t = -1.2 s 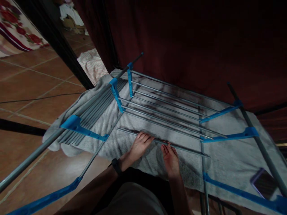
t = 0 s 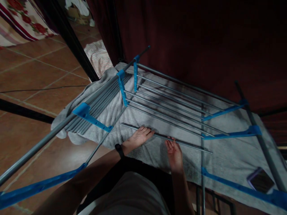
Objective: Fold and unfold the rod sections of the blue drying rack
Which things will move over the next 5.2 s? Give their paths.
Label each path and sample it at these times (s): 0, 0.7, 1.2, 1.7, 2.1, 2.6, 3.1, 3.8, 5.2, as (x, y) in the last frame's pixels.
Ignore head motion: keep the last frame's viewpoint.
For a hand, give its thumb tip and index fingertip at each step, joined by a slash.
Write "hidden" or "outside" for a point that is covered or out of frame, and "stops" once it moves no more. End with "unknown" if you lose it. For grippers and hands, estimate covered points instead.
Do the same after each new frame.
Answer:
gray metal rod: (162, 136) (156, 134) (159, 133) (158, 133) (160, 133) (161, 133) (162, 135) (161, 133) (159, 133)
left hand: (147, 135)/(155, 133) (144, 131)/(144, 130) (140, 130)/(142, 129) (136, 127)/(137, 123) (132, 124)/(132, 121) (129, 122)/(128, 120) (131, 124)/(131, 122) (131, 125)/(132, 122) (126, 125)/(130, 121)
right hand: (173, 141)/(173, 140) (195, 147)/(195, 146) (198, 149)/(198, 150) (200, 149)/(200, 152) (204, 150)/(203, 154) (205, 152)/(212, 153) (208, 152)/(213, 156) (197, 146)/(199, 147) (189, 145)/(190, 145)

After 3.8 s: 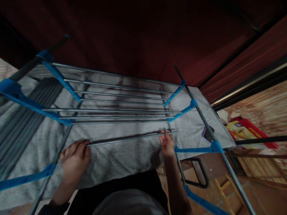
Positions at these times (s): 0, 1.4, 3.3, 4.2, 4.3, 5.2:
gray metal rod: (130, 138) (128, 139) (127, 141) (124, 140) (124, 140) (127, 138)
left hand: (88, 148)/(90, 142) (81, 150)/(86, 143) (88, 142)/(85, 143) (90, 143)/(84, 146) stops
right hand: (166, 133)/(167, 133) (160, 135)/(161, 134) (159, 141)/(160, 139) unknown

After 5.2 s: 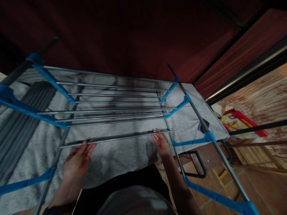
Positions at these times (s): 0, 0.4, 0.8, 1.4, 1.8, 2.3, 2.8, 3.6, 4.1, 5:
gray metal rod: (126, 137) (126, 137) (122, 138) (123, 139) (124, 139) (124, 140) (121, 139) (113, 132) (111, 127) (129, 131)
left hand: (88, 144)/(81, 148) (87, 144)/(81, 147) (74, 146)/(77, 143) (64, 150)/(55, 146) (60, 152)/(55, 148) (65, 150)/(63, 149) (73, 147)/(72, 146) (116, 133)/(117, 130) (115, 130)/(116, 121) (121, 139)/(127, 129)
right hand: (159, 133)/(159, 132) (170, 130)/(169, 130) (169, 131)/(171, 129) (169, 130)/(172, 129) (168, 132)/(171, 129) (169, 131)/(172, 129) (167, 131)/(170, 130) (162, 133)/(163, 132) (133, 148)/(132, 147) (144, 137)/(142, 137)

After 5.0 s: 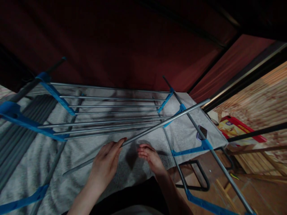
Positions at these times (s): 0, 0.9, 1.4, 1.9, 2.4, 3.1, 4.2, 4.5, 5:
gray metal rod: (128, 142) (122, 151) (118, 154) (118, 156) (122, 153) (122, 153) (115, 157) (118, 155) (126, 155)
left hand: (120, 150)/(126, 140) (110, 159)/(119, 151) (109, 161)/(118, 154) (113, 159)/(118, 155) (124, 129)/(124, 121) (125, 123)/(125, 118) (117, 157)/(120, 151) (115, 158)/(118, 155) (113, 162)/(116, 156)
right hand: (142, 148)/(141, 147) (155, 143)/(155, 141) (153, 146)/(152, 146) (157, 142)/(154, 143) (173, 120)/(177, 115) (172, 119)/(174, 115) (163, 140)/(166, 136) (152, 151)/(154, 149) (159, 141)/(160, 141)

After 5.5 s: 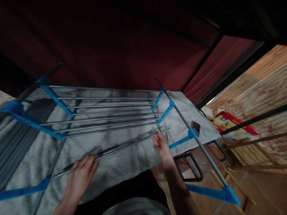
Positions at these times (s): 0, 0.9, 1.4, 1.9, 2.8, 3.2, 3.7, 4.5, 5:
gray metal rod: (123, 148) (120, 144) (116, 146) (114, 145) (112, 145) (109, 144) (104, 140) (94, 126) (115, 129)
left hand: (98, 160)/(99, 159) (73, 154)/(63, 153) (72, 154)/(65, 153) (66, 153)/(57, 153) (63, 152)/(63, 153) (81, 146)/(82, 148) (94, 139)/(94, 137) (104, 130)/(106, 125) (112, 138)/(117, 132)
right hand: (159, 132)/(160, 136) (158, 134)/(159, 137) (158, 138)/(158, 139) (161, 136)/(166, 135) (159, 138)/(163, 136) (159, 139)/(163, 136) (161, 139)/(162, 137) (130, 155)/(130, 155) (125, 149)/(125, 149)

